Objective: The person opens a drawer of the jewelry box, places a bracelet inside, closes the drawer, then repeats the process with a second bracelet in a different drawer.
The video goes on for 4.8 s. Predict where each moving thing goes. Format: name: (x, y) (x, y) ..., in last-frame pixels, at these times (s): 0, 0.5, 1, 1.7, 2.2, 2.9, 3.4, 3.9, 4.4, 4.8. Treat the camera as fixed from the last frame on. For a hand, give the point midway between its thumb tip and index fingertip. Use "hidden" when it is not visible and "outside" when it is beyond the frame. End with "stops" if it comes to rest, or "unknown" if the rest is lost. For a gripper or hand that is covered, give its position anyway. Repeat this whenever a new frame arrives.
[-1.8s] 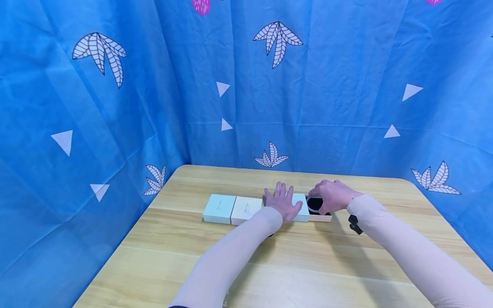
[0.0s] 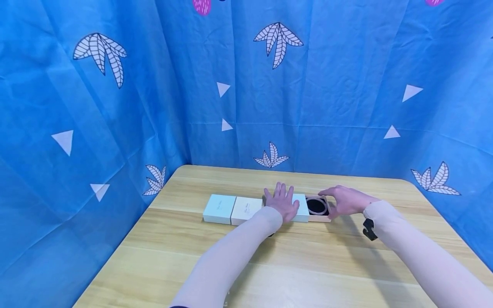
right hand: (321, 207) (323, 208) (322, 208) (319, 207) (315, 206) (313, 206) (310, 206) (309, 206) stops

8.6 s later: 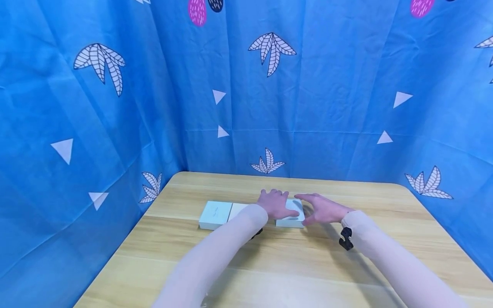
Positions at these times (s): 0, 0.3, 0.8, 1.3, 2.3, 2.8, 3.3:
mint green jewelry box: (290, 213) (291, 213) (290, 212) (286, 214) (274, 220) stops
left hand: (291, 203) (288, 208) (285, 209) (281, 211) (269, 217) (268, 216) unknown
right hand: (296, 211) (295, 210) (294, 211) (290, 213) (278, 218) stops

